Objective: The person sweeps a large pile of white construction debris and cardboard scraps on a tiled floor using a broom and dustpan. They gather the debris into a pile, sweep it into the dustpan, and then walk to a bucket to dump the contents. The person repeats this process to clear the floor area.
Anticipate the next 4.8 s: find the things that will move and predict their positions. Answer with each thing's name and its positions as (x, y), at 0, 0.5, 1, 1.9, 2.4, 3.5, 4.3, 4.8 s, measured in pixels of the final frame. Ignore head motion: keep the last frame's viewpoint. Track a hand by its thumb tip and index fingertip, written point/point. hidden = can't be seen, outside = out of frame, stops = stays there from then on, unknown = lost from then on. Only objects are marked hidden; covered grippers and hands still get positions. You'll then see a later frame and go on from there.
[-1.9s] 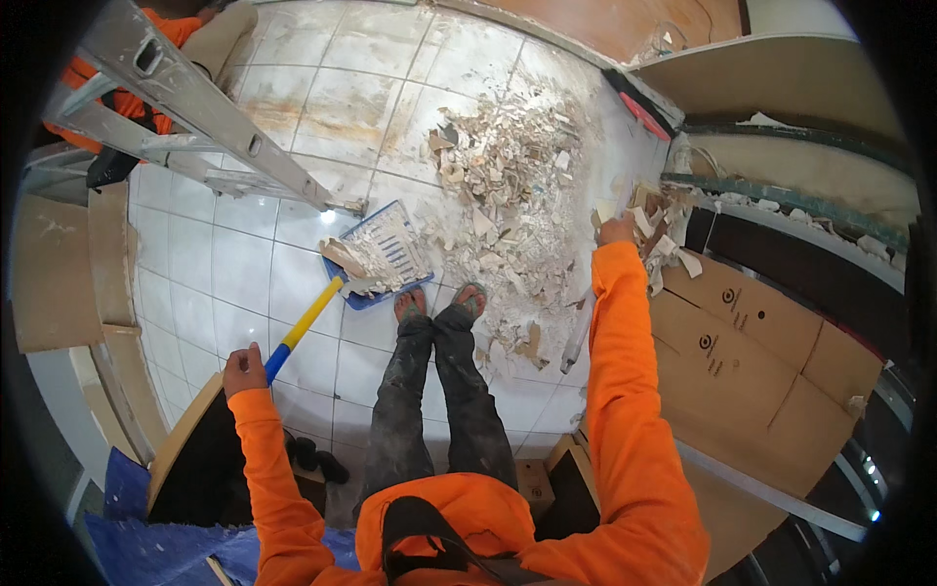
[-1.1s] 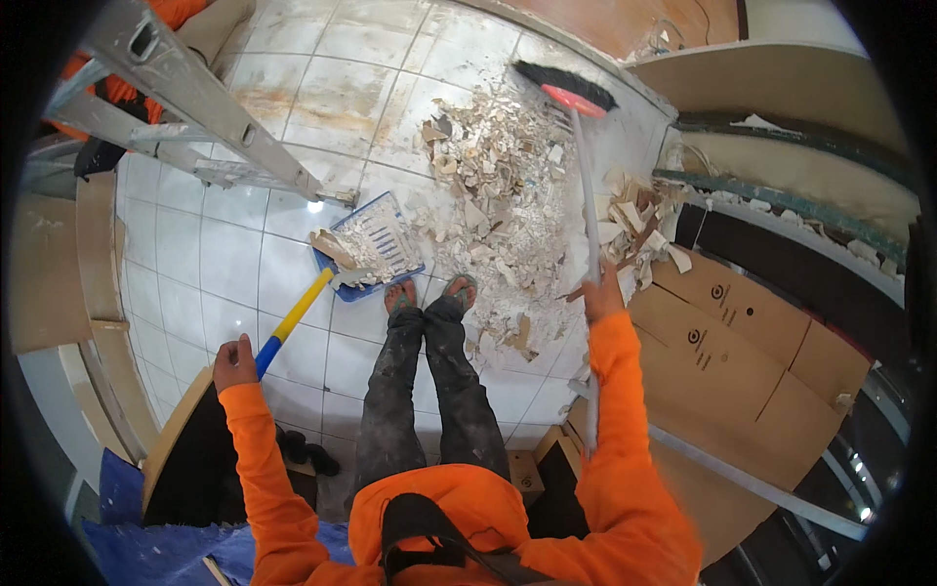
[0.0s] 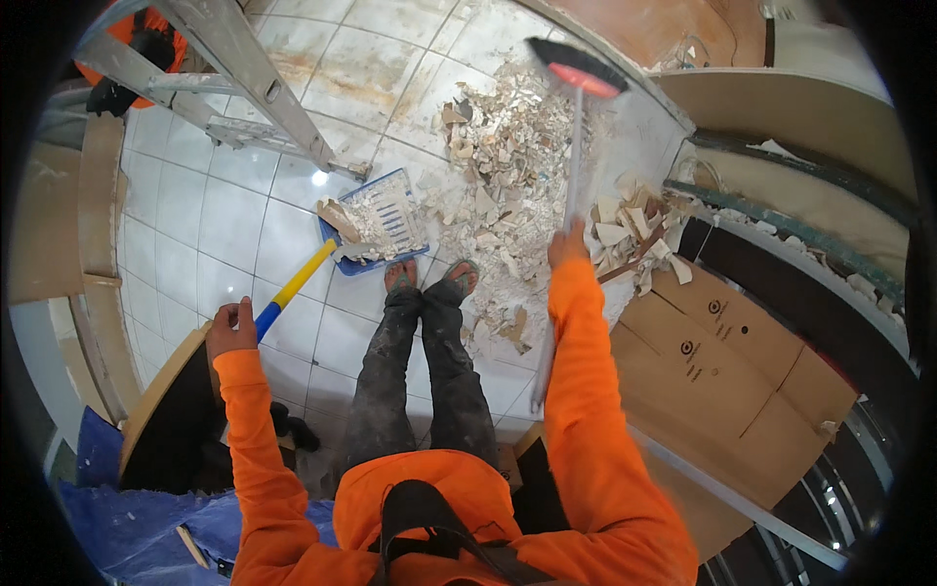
broom with red head, black bristles and grey handle: (581, 88) (461, 64) (531, 62) (572, 71) (581, 80) (649, 134) (592, 174) (607, 154)
pile of white debris and cardboard scraps: (517, 164) (516, 171) (516, 171) (516, 171) (516, 171) (516, 171) (525, 185) (522, 184)
right hand: (564, 238)/(577, 224) (524, 293)/(530, 267) (563, 213)/(566, 201) (585, 223)/(592, 205) (589, 248)/(597, 236) (628, 297)/(638, 286) (541, 355)/(563, 331) (583, 385)/(596, 364)

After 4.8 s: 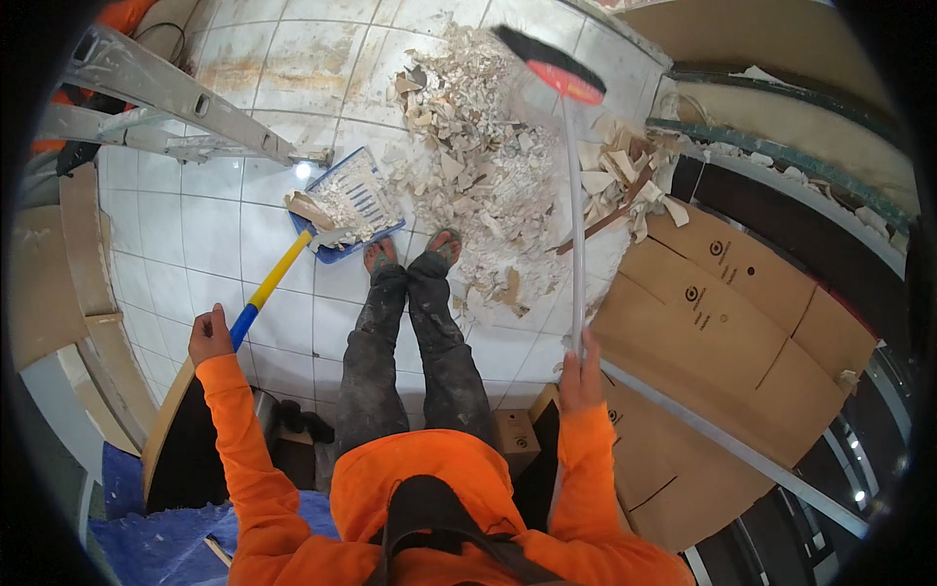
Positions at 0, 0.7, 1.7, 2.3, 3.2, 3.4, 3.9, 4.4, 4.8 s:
broom with red head, black bristles and grey handle: (565, 91) (521, 87) (423, 1) (472, 134) (519, 104) (541, 93) (548, 131) (611, 84) (598, 81)
blue dustpan with yellow and blue handle: (344, 207) (344, 207) (344, 207) (344, 207) (344, 207) (344, 207) (344, 207) (358, 218) (376, 211)
pile of white debris and cardboard scraps: (471, 138) (469, 144) (456, 141) (449, 177) (475, 163) (471, 163) (480, 167) stops
left hand: (215, 306)/(218, 319) (218, 304)/(219, 317) (217, 304)/(218, 317) (218, 308)/(217, 315) (221, 307)/(222, 320) (221, 311)/(221, 323) (237, 317)/(224, 325) (288, 355)/(281, 350) (304, 335)/(296, 334)
right hand: (571, 349)/(584, 325) (523, 288)/(539, 265) (491, 173)/(497, 157) (572, 362)/(575, 338) (586, 312)/(589, 295) (585, 330)/(592, 311) (553, 338)/(561, 321) (588, 235)/(597, 223) (561, 192)/(578, 177)

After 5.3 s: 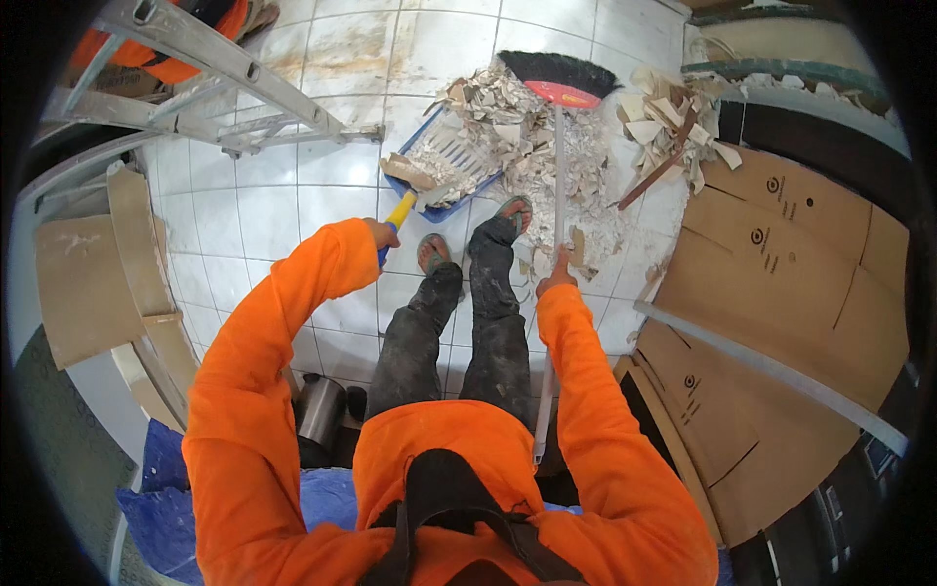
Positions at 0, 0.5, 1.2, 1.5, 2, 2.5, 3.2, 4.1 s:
broom with red head, black bristles and grey handle: (559, 101) (516, 146) (506, 63) (431, 20) (386, 52) (514, 84) (482, 168) (571, 91)
blue dustpan with yellow and blue handle: (444, 164) (454, 164) (453, 167) (453, 169) (456, 173) (454, 172) (456, 186) (495, 123)
pile of white debris and cardboard scraps: (520, 129) (494, 150) (460, 138) (450, 129) (455, 130) (472, 140) (458, 164) (463, 113)
left hand: (397, 243)/(384, 250) (417, 229)/(405, 233) (428, 248)/(431, 256) (437, 248)/(439, 258) (449, 252)/(451, 261) (446, 253)/(449, 257) (439, 257)/(434, 259) (411, 250)/(413, 241)
right hand: (545, 285)/(567, 245) (493, 357)/(514, 319) (574, 293)/(581, 297) (536, 171)/(549, 175) (495, 128)/(500, 114) (590, 207)/(601, 217) (482, 322)/(486, 341) (561, 311)/(544, 328)

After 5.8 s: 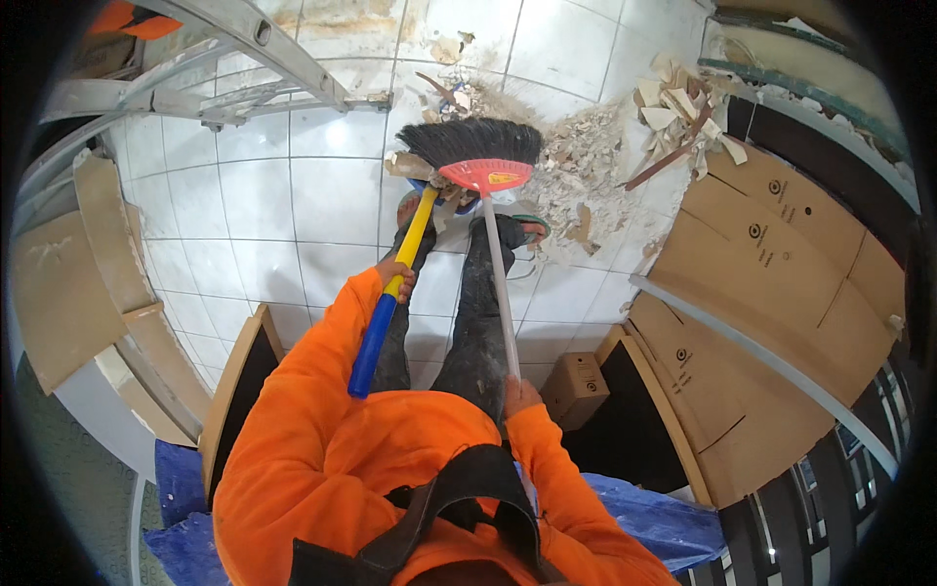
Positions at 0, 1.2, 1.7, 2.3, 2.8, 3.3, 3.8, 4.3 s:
broom with red head, black bristles and grey handle: (485, 182) (700, 116) outside hidden hidden hidden hidden hidden
blue dustpan with yellow and blue handle: (454, 171) outside hidden hidden hidden hidden hidden hidden
pile of white debris and cardboard scraps: (463, 158) outside hidden hidden hidden hidden hidden hidden
left hand: (413, 273)/(412, 264) (441, 49)/(456, 54) unknown
right hand: (510, 380)/(512, 390) (643, 309)/(645, 318) (746, 74)/(744, 78) unknown

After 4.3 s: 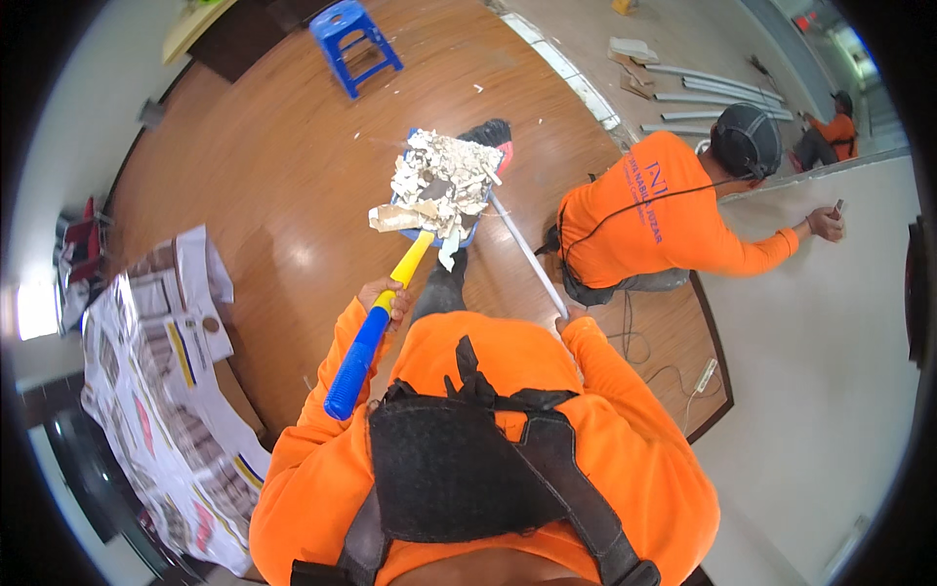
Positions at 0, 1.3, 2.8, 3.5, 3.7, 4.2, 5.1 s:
broom with red head, black bristles and grey handle: (498, 161) (674, 100) (693, 137) (652, 140) (643, 136) (639, 134) (633, 133)
blue dustpan with yellow and blue handle: (441, 186) (678, 55) (724, 149) (721, 147) (719, 147) (717, 149) (727, 153)
pile of white debris and cardboard scraps: (444, 179) (651, 75) (695, 163) (691, 160) stops
left hand: (397, 296)/(401, 301) (636, 26)/(632, 28) (714, 134)/(716, 136) stops
right hand: (564, 324)/(570, 319) (630, 140)/(630, 149) (662, 107)/(656, 111) (626, 82)/(616, 85) (621, 76)/(610, 78) (617, 75)/(609, 76) (606, 73)/(598, 74)

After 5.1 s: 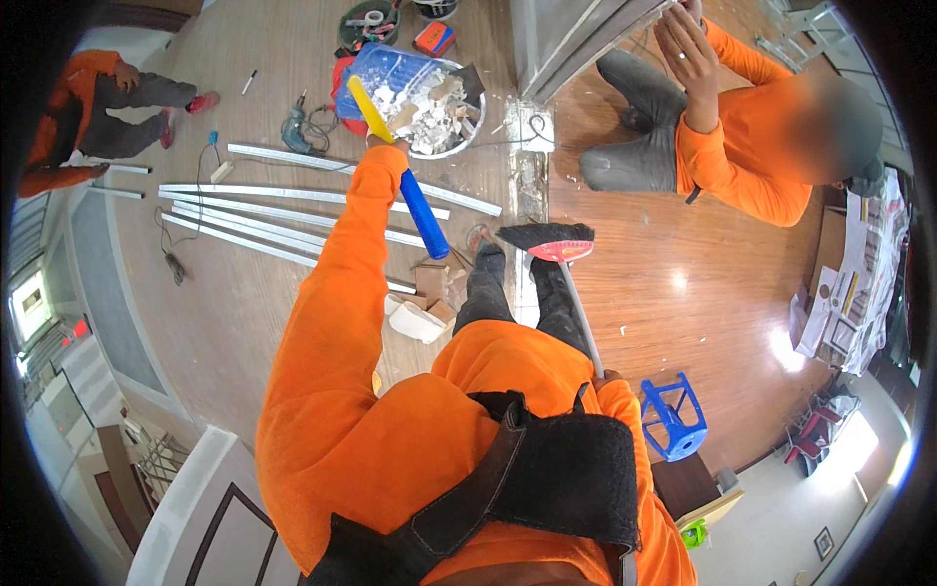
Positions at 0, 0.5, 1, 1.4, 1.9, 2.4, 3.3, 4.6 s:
broom with red head, black bristles and grey handle: (561, 253) (565, 258) (597, 274) (641, 330) (707, 347) (780, 310) (836, 90) hidden
blue dustpan with yellow and blue handle: (384, 88) (384, 79) (429, 160) (560, 294) (690, 294) (794, 247) (827, 50) hidden
pile of white debris and cardboard scraps: (423, 114) (446, 114) (446, 114) (446, 114) (446, 114) (446, 114) hidden hidden
left hand: (406, 138)/(388, 134) (415, 171)/(386, 154) (416, 216)/(417, 221) (515, 311)/(521, 317) (669, 293)/(664, 298) (780, 254)/(776, 261) (829, 92)/(828, 98) unknown
right hand: (593, 380)/(596, 379) (593, 383)/(597, 382) (610, 386)/(613, 385) (624, 416)/(626, 414) (662, 402)/(658, 405) (752, 361)/(751, 365) (847, 173)/(844, 177) unknown

